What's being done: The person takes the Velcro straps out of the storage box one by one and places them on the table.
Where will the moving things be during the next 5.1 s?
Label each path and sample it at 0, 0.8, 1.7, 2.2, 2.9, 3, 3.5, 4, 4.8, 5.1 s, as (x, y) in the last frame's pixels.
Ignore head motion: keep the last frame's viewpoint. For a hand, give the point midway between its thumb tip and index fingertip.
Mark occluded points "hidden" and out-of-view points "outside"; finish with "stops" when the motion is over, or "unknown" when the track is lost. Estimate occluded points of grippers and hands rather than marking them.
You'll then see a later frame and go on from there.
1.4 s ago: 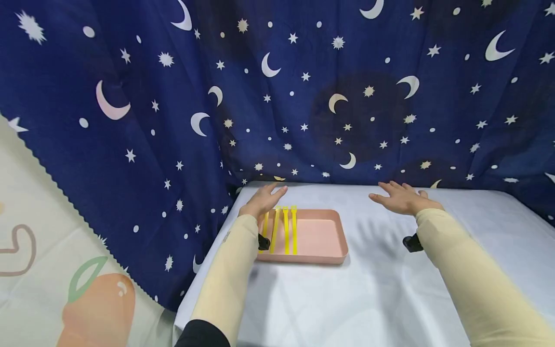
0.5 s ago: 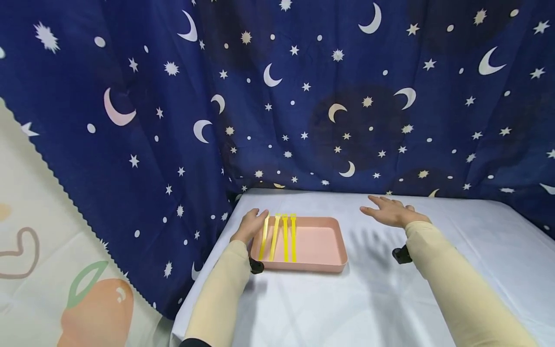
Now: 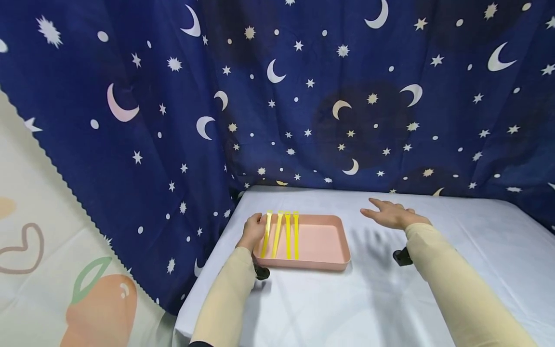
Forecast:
left hand: (272, 215) (269, 220) (269, 219) (274, 221) (278, 222) stops

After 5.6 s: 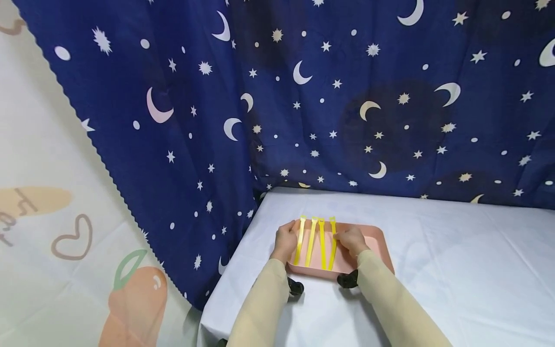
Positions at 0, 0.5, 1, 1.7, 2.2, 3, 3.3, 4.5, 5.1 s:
yellow Velcro strap: (334, 244) (335, 243) (337, 242) (350, 241) (361, 243) (376, 245) (379, 245) (394, 251) (397, 253)
right hand: (346, 237) (347, 237) (349, 234) (359, 231) (370, 232) (386, 236) (388, 237) (403, 247) (409, 254)

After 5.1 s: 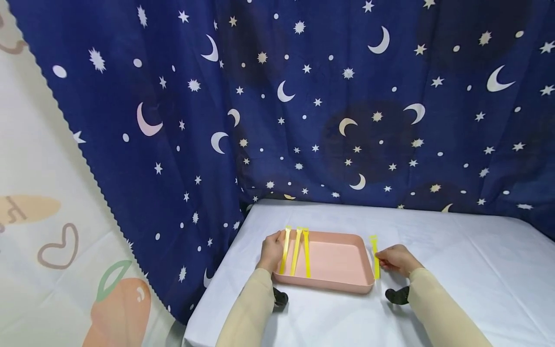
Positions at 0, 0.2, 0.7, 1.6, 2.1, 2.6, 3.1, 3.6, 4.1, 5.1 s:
yellow Velcro strap: (376, 257) (374, 258) (379, 263) stops
right hand: (387, 259) (386, 260) (392, 260) (394, 262) (394, 259) (386, 247) (371, 238) (361, 237) (350, 238) (331, 247)

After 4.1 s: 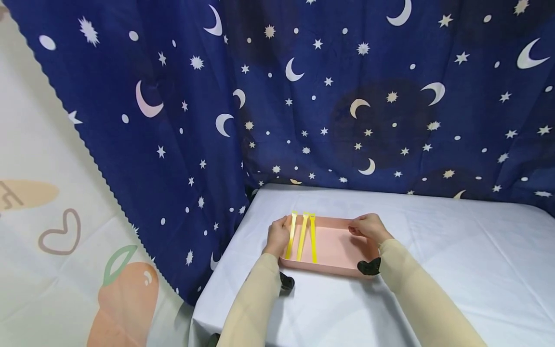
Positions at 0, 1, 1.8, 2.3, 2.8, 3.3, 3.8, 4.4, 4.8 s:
right hand: (358, 226) (339, 234) (329, 235) (325, 233) (323, 235) (324, 234) (326, 236) (328, 235) (330, 234)

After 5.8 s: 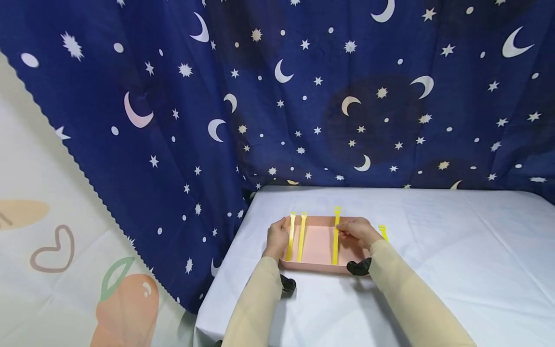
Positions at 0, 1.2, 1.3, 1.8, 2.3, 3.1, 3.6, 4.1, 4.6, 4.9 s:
yellow Velcro strap: (336, 236) (359, 235) (361, 236) (372, 238) (386, 241) (402, 248) stops
right hand: (346, 230) (369, 227) (370, 227) (382, 230) (393, 233) (408, 241) (408, 243) stops

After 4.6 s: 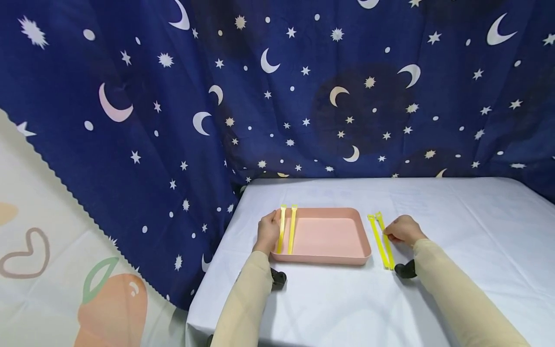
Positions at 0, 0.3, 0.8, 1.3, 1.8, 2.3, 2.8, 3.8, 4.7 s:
right hand: (397, 235) (398, 235) (399, 236) (399, 234) (391, 231) (375, 221) (353, 215) (317, 226) (301, 231)

